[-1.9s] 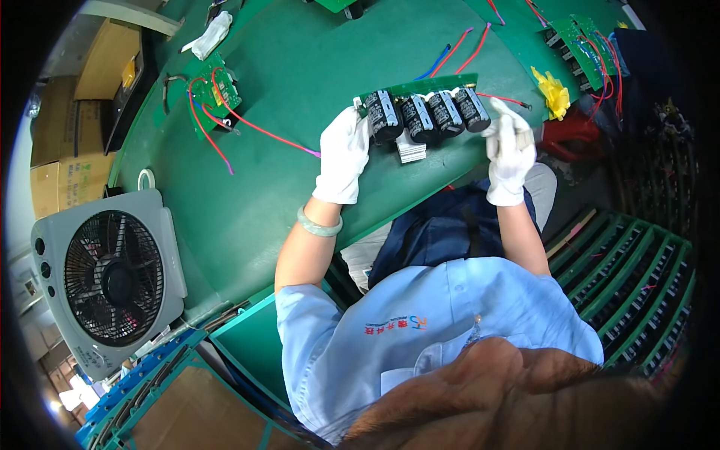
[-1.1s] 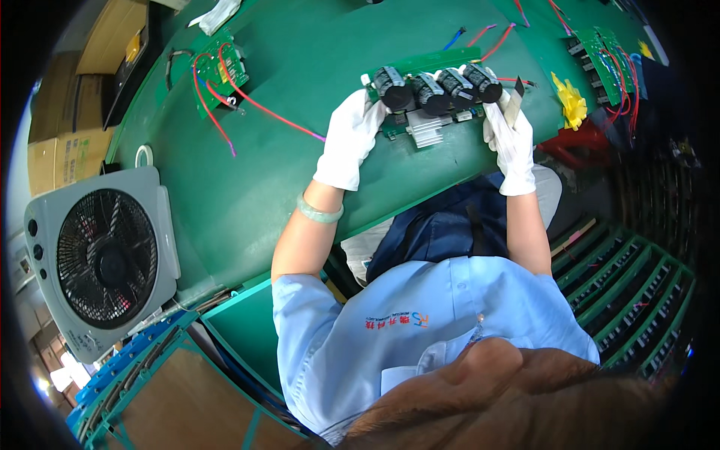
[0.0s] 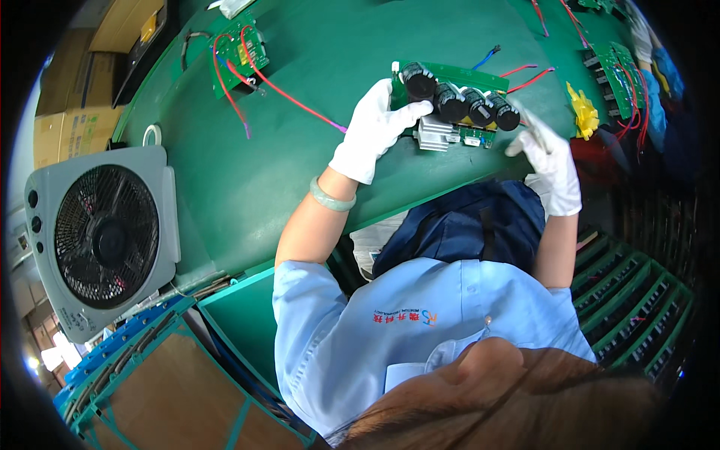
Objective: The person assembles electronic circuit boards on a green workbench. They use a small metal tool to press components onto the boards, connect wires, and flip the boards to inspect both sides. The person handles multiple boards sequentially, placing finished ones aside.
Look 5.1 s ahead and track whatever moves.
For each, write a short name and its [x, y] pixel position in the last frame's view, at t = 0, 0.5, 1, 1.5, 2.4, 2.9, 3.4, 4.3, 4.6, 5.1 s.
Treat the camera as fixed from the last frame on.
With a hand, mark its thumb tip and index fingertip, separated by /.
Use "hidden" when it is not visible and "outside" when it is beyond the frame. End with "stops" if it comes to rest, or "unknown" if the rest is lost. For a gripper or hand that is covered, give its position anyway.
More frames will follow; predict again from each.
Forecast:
utility knife with cream handle: [531, 126] [480, 92] [474, 86] [473, 83] [472, 58] [475, 78] [468, 76] stops
right hand: [519, 135]/[514, 109] [487, 102]/[497, 91] [485, 94]/[483, 83] [488, 89]/[476, 71] [490, 62]/[477, 41] [492, 86]/[471, 65] [487, 84]/[471, 66] [489, 82]/[466, 60] stops

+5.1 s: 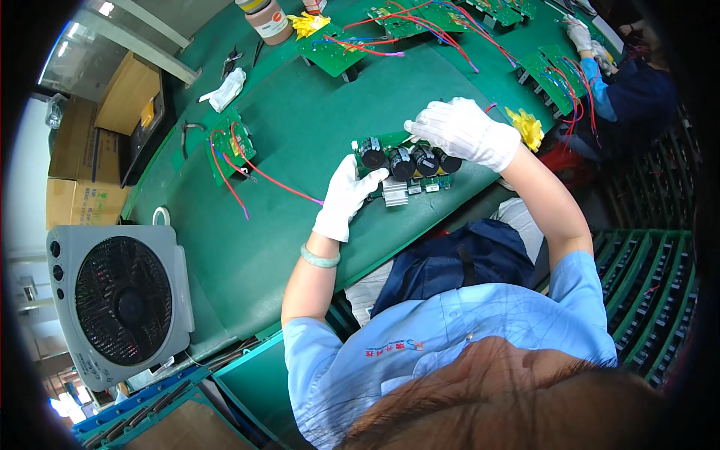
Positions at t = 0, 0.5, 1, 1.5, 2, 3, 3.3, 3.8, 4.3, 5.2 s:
utility knife with cream handle: [413, 136] [412, 138] [411, 139] [409, 139] [458, 127] [462, 189] [458, 188] [475, 176] [445, 172] [429, 174]
right hand: [434, 137]/[409, 124] [431, 139]/[408, 128] [423, 141]/[408, 132] [422, 144]/[407, 131] [459, 133]/[456, 118] [456, 193]/[450, 186] [453, 196]/[447, 184] [466, 179]/[468, 166] [473, 184]/[455, 159] [455, 187]/[440, 165]

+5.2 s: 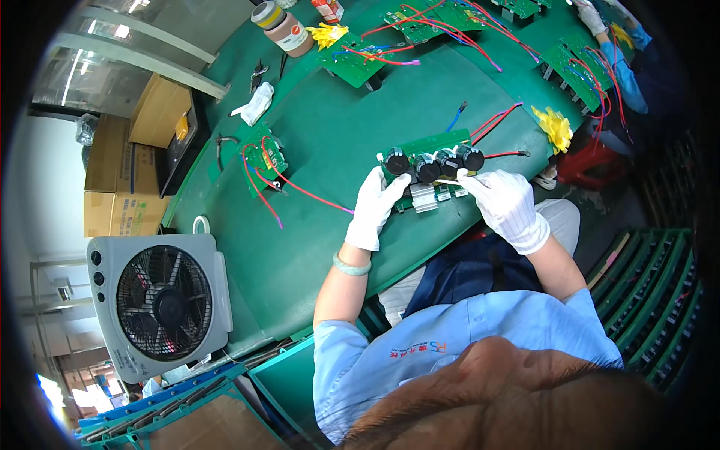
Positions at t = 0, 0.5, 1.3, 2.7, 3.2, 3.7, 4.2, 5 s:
utility knife with cream handle: [454, 182] [457, 183] [502, 176] [490, 171] [491, 168] [504, 183] [480, 212] [455, 209]
left hand: [407, 179]/[402, 171] [413, 177]/[406, 170] [407, 172]/[401, 168] [410, 173]/[401, 170] [409, 172]/[401, 172] [407, 171]/[400, 171] [388, 188]/[394, 163] [384, 190]/[401, 163]
right hand: [481, 194]/[464, 173] [491, 195]/[466, 174] [521, 187]/[519, 174] [511, 180]/[502, 169] [510, 176]/[504, 167] [514, 194]/[516, 182] [490, 228]/[495, 215] [474, 220]/[466, 204]

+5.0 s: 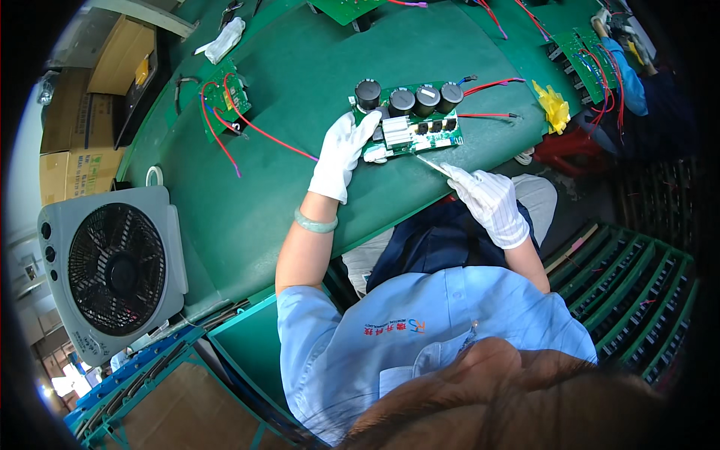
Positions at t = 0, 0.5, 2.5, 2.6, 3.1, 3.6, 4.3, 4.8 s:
utility knife with cream handle: [439, 169] [437, 168] [451, 183] [441, 194] [523, 167] [543, 166] [481, 176] [466, 162]
left hand: [359, 139]/[382, 112] [370, 140]/[380, 108] [366, 144]/[386, 117] [370, 147]/[384, 119] [381, 121]/[371, 133] [371, 120]/[368, 125] [380, 124]/[370, 112] [380, 128]/[370, 112]
right hand: [457, 184]/[451, 166] [463, 189]/[450, 171] [456, 201]/[462, 190] [450, 210]/[454, 197] [515, 188]/[519, 178] [534, 176]/[533, 166] [493, 184]/[486, 160] [486, 173]/[473, 148]

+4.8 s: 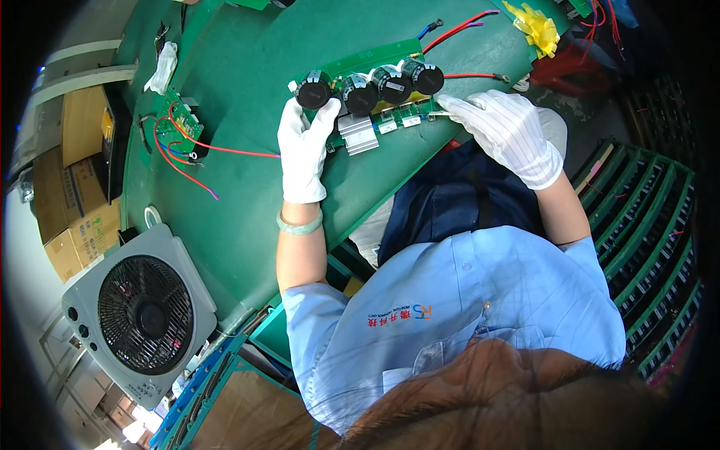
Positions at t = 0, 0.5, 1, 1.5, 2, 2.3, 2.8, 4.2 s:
utility knife with cream handle: [446, 115] [438, 108] [435, 117] [436, 117] [436, 113] [437, 113] [434, 117] [431, 113]
right hand: [473, 121]/[449, 97] [469, 115]/[446, 96] [472, 124]/[442, 102] [466, 125]/[445, 103] [465, 123]/[442, 101] [465, 125]/[444, 101] [459, 125]/[439, 104] [457, 123]/[439, 103]

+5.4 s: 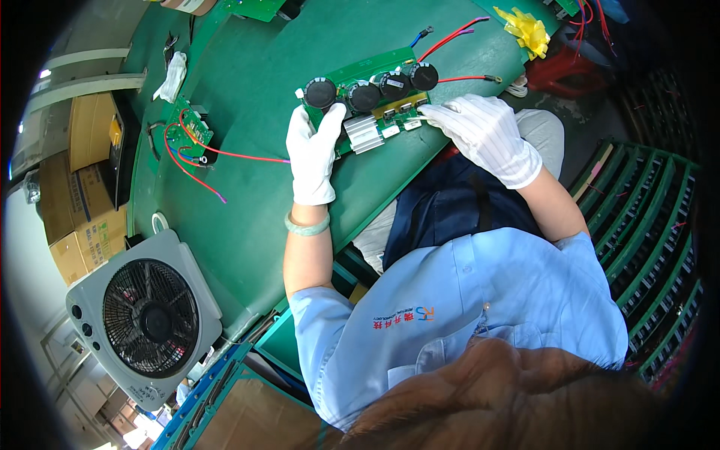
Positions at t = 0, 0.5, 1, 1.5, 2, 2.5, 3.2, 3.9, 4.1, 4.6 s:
green circuit board with four black capacitors: [367, 99] [368, 100] [368, 100] [368, 99] [368, 100] [368, 100] [368, 100] [368, 100] [364, 100] [372, 121]
utility knife with cream handle: [423, 118] [421, 124] [421, 124] [423, 122] [423, 125] [427, 123] [458, 110] [471, 84] [476, 71] hidden
left hand: [339, 109]/[328, 98] [343, 112]/[329, 99] [342, 112]/[329, 99] [340, 110]/[329, 99] [341, 110]/[329, 99] [341, 111]/[328, 99] [333, 105]/[329, 101] [335, 104]/[329, 97] [334, 106]/[324, 95] [332, 121]/[328, 101]
right hand: [449, 125]/[429, 108] [453, 131]/[432, 113] [452, 134]/[431, 115] [447, 130]/[431, 110] [444, 134]/[430, 116] [449, 133]/[434, 113] [466, 117]/[465, 104] [472, 99]/[472, 82] [456, 96]/[459, 61] [439, 130]/[432, 112]

